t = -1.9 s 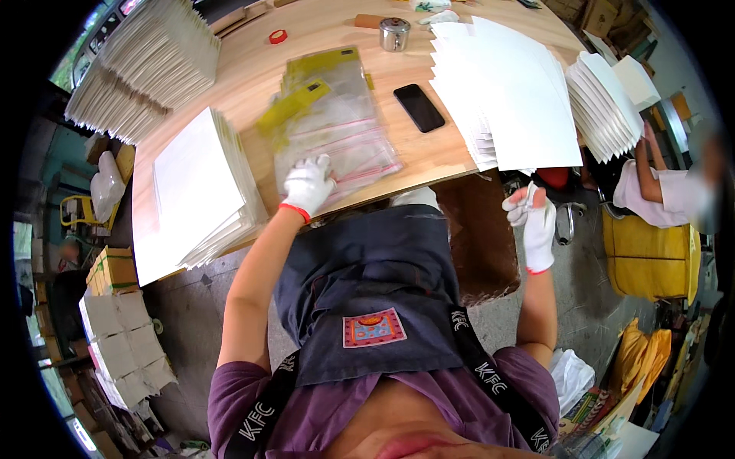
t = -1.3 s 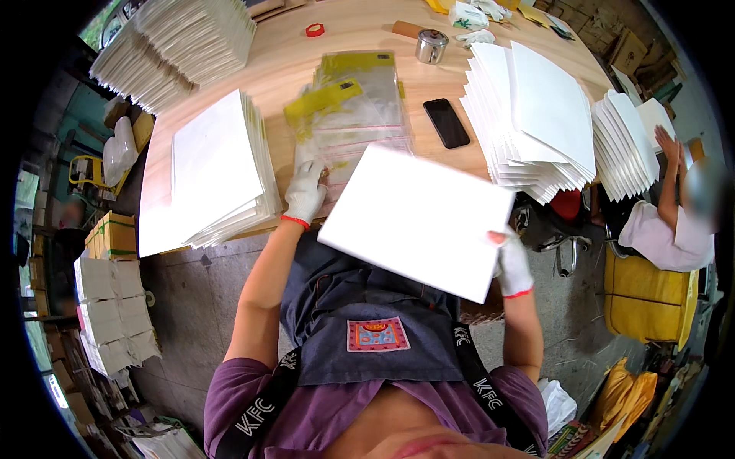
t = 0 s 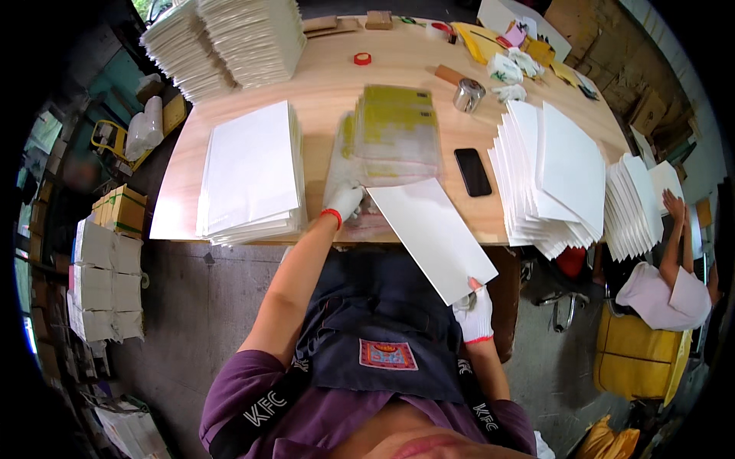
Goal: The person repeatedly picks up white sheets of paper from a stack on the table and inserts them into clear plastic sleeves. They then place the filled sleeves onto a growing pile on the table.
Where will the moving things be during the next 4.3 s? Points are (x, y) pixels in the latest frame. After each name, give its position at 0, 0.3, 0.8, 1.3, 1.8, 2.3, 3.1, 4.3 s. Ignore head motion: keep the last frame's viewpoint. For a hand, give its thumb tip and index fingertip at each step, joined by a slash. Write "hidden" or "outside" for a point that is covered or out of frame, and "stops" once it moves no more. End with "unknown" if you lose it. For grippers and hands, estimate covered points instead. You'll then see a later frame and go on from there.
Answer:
white paper sheet: (434, 238) (436, 233) (423, 239) (390, 188) (392, 186) (391, 197) (380, 204) (249, 169)
clear plastic sleeve with yellow header: (388, 178) (388, 167) (390, 188) (391, 192) (393, 190) (392, 201) (380, 204) (249, 169)
left hand: (361, 189)/(366, 191) (369, 199)/(372, 200) (375, 220)/(391, 215) (377, 259)/(383, 257) (356, 249)/(360, 253) (350, 260)/(352, 263) (339, 248)/(338, 244) (254, 268)/(236, 252)
right hand: (472, 279)/(468, 268) (467, 277)/(463, 269) (457, 279)/(449, 277) (408, 257)/(396, 249) (363, 254)/(366, 247) (498, 314)/(500, 315) (438, 245)/(443, 252) (503, 296)/(514, 283)

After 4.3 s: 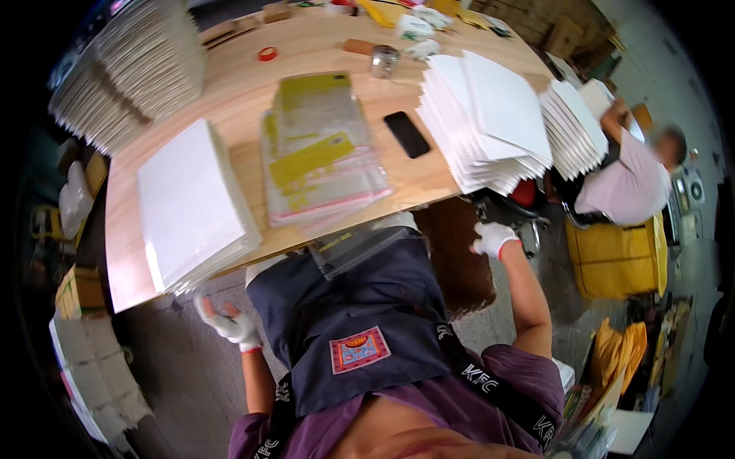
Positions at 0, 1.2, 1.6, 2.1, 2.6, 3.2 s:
white paper sheet: (506, 103) (513, 124) (398, 250) (389, 222) (392, 218) (382, 225)
clear plastic sleeve with yellow header: (333, 201) (327, 171) (322, 165) (312, 163) (317, 164) (321, 182)
left hand: (225, 302)/(202, 294) (316, 218)/(321, 203) (307, 208)/(310, 196) (299, 205)/(310, 188) (305, 210)/(318, 189) (352, 205)/(341, 195)
right hand: (472, 244)/(478, 229) (534, 173)/(526, 174) (461, 245)/(448, 238) (441, 246)/(431, 239) (439, 240)/(430, 231) (428, 259)/(423, 257)

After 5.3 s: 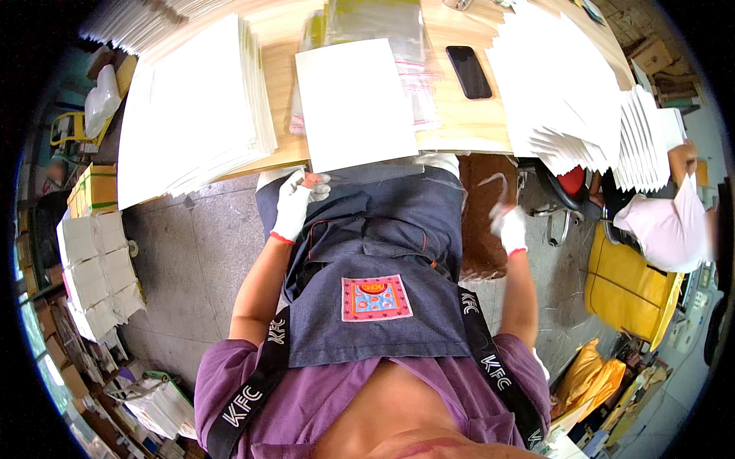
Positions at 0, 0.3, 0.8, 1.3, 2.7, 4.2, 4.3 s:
white paper sheet: (355, 103) (350, 106) (344, 118) (244, 91) (197, 103) stops
white paper sheet: (580, 83) (580, 83) (580, 83) (580, 83) (580, 83) (424, 158) (423, 157)
clear plastic sleeve with yellow header: (356, 109) (351, 112) (344, 118) (244, 91) (197, 103) stops
clear plastic sleeve with yellow header: hidden hidden hidden (365, 36) (372, 39) (367, 66) (366, 66)
left hand: (310, 176)/(318, 181) (309, 182)/(308, 177) (307, 178)/(302, 169) (192, 177)/(187, 162) (361, 81)/(357, 59) (332, 113)/(353, 96) (331, 115)/(351, 96)
right hand: (505, 204)/(503, 210) (462, 208)/(470, 206) (410, 160)/(412, 167) (332, 133)/(326, 140) (569, 191)/(570, 192) (458, 209)/(452, 209) (454, 209)/(449, 211)

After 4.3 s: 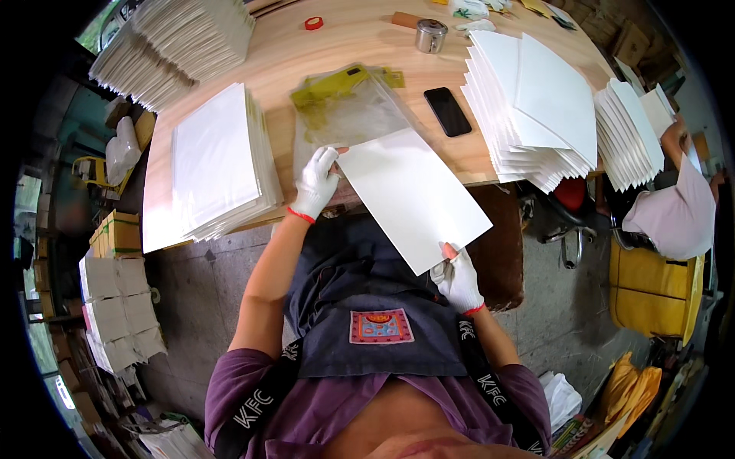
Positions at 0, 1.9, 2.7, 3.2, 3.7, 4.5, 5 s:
white paper sheet: (413, 197) (359, 157) (347, 166) (215, 153) (213, 162) stops
white paper sheet: (558, 94) (558, 94) (558, 94) (558, 94) (558, 94) (558, 94) (535, 127)
clear plastic sleeve with yellow header: (356, 120) (360, 161) (347, 166) (215, 153) (213, 162) stops
clear plastic sleeve with yellow header: hidden hidden hidden (347, 155) (347, 155) (347, 135) (341, 135)
left hand: (330, 168)/(345, 150) (328, 226)/(335, 232) (309, 221)/(307, 213) (170, 222)/(167, 210) (254, 259)/(242, 247) (346, 184)/(345, 166) (329, 186)/(332, 168)
right hand: (449, 242)/(445, 244) (505, 227)/(506, 232) (417, 193)/(420, 198) (273, 180)/(278, 189) (477, 127)/(484, 120) (524, 203)/(508, 214) (557, 196)/(553, 182)

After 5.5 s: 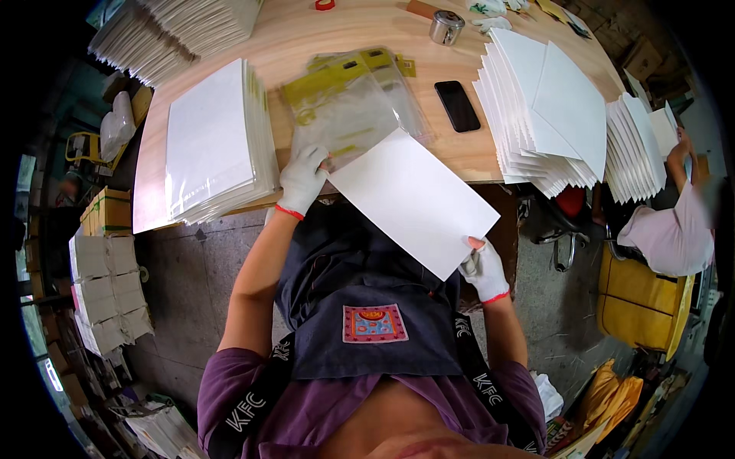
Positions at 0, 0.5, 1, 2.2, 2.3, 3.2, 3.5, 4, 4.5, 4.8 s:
white paper sheet: (413, 202) (402, 194) (396, 197) (357, 143) (358, 143) (355, 151) (351, 159) (271, 133) (210, 141) (210, 141)
clear plastic sleeve with yellow header: (347, 117) (340, 117) (344, 125) (359, 147) (360, 147) (356, 154) (351, 159) (271, 133) (210, 141) (210, 141)
left hand: (319, 165)/(327, 157) (312, 171)/(327, 149) (375, 177)/(369, 160) (333, 215)/(341, 216) (332, 215)/(339, 217) (333, 223)/(331, 220) (319, 219)/(312, 211) (223, 216)/(219, 200) (191, 238)/(186, 230) (274, 242)/(270, 228)
right hand: (470, 236)/(461, 225) (451, 234)/(445, 224) (443, 247)/(431, 242) (350, 223)/(353, 219) (344, 222)/(349, 217) (410, 210)/(412, 195) (417, 193)/(419, 200) (360, 177)/(350, 180) (371, 150)/(360, 146) (545, 119)/(552, 104)

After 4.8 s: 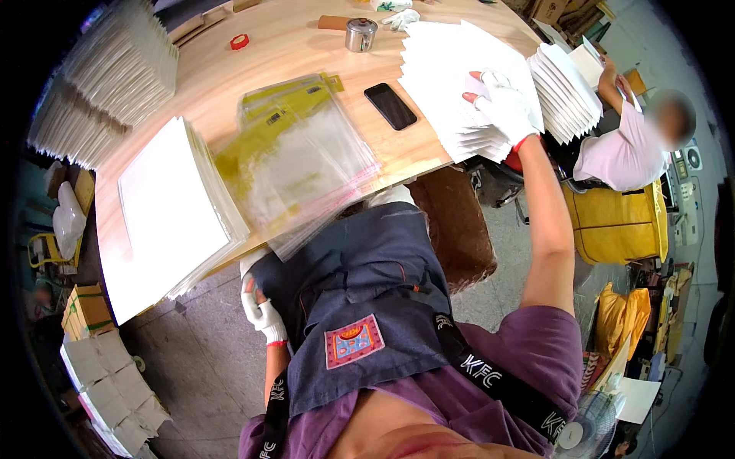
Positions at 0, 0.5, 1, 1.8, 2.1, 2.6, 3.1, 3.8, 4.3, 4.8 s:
white paper sheet: (503, 75) (503, 77) (510, 84) (372, 226) (367, 208) (361, 205) (352, 214) (312, 170) stops
clear plastic sleeve with yellow header: (287, 178) (287, 178) (287, 159) (276, 156) (280, 150) (289, 161) (290, 174) (314, 173) (312, 175) (312, 179)
left hand: (257, 291)/(250, 279) (281, 258)/(281, 244) (303, 193)/(301, 172) (273, 215)/(273, 201) (271, 207)/(279, 190) (307, 194)/(313, 181) (311, 220)/(321, 210) (313, 245)/(318, 241) (301, 246)/(309, 248) (306, 250)/(305, 248)
right hand: (474, 93)/(476, 77) (547, 107)/(552, 115) (557, 132)/(551, 132) (441, 203)/(427, 200) (434, 207)/(424, 203) (433, 210)/(422, 206) (422, 219)/(412, 220) (343, 239)/(336, 235) (387, 192)/(382, 198) (402, 216)/(402, 202)

